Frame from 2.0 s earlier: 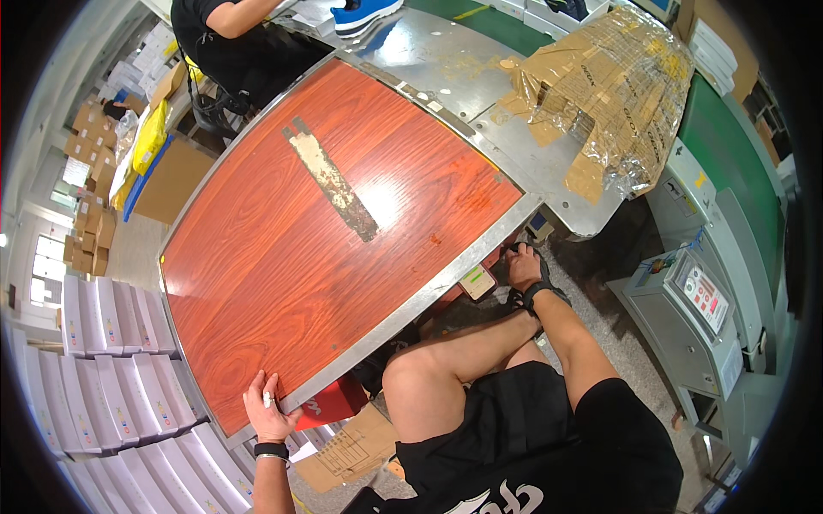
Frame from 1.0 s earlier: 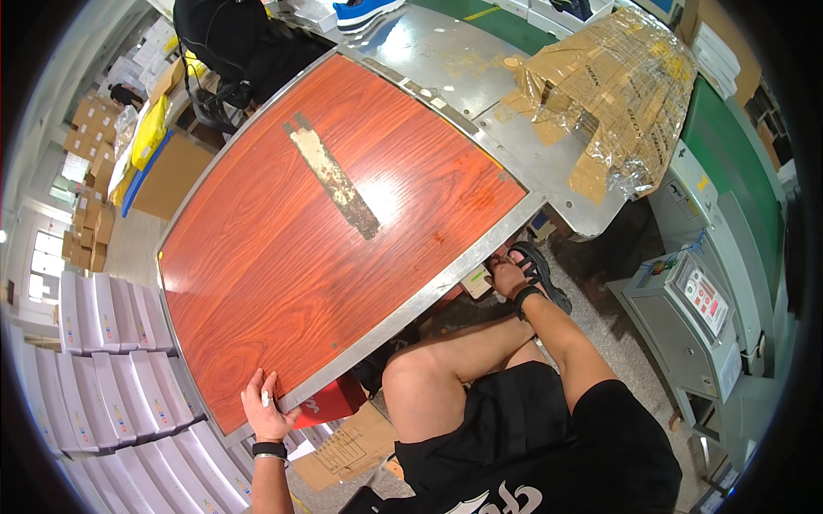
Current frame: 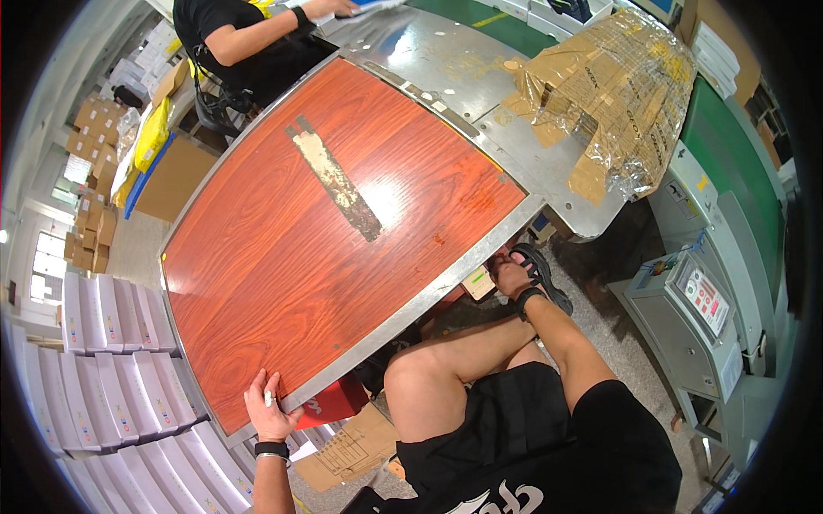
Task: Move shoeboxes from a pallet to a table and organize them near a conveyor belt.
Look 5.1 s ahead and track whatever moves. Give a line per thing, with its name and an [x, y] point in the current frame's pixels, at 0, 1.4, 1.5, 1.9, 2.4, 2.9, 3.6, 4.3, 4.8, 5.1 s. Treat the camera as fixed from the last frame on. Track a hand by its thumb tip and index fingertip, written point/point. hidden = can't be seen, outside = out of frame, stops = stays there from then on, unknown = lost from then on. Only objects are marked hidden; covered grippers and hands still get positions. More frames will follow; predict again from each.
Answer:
right hand: [494, 274]/[497, 265] [511, 266]/[513, 259] stops

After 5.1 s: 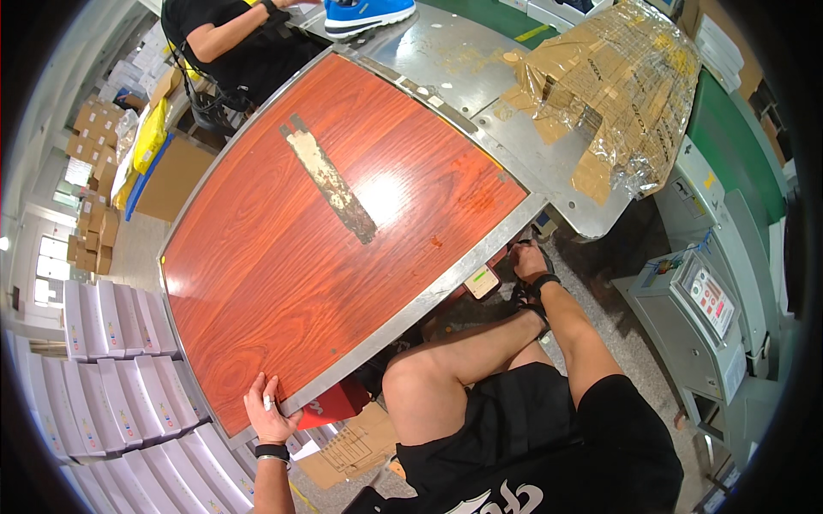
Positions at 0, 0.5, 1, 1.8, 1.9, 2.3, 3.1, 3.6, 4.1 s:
right hand: [519, 262]/[515, 258] [518, 264]/[515, 259] [518, 263]/[514, 258] [517, 252]/[524, 251] [517, 252]/[524, 252] [515, 258]/[516, 254] [512, 265]/[515, 256] [497, 288]/[497, 266] [478, 284]/[488, 255]

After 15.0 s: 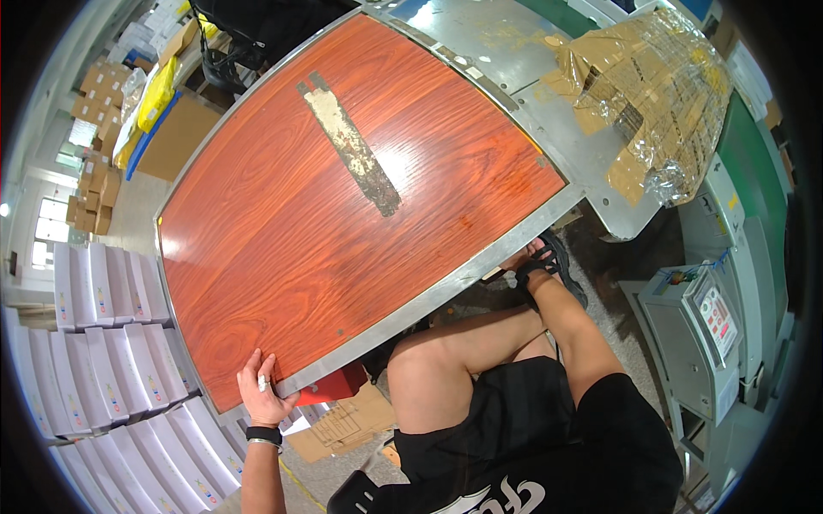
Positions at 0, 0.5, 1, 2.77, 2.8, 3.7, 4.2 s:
smartphone: [492, 275] [492, 275] [492, 275] [492, 275] [492, 275] [492, 275] [533, 299]
right hand: [481, 253]/[481, 234] [482, 259]/[483, 235] [484, 258]/[486, 234] [483, 261]/[482, 238] [483, 261]/[483, 237] [484, 255]/[484, 228] [506, 286]/[516, 264]

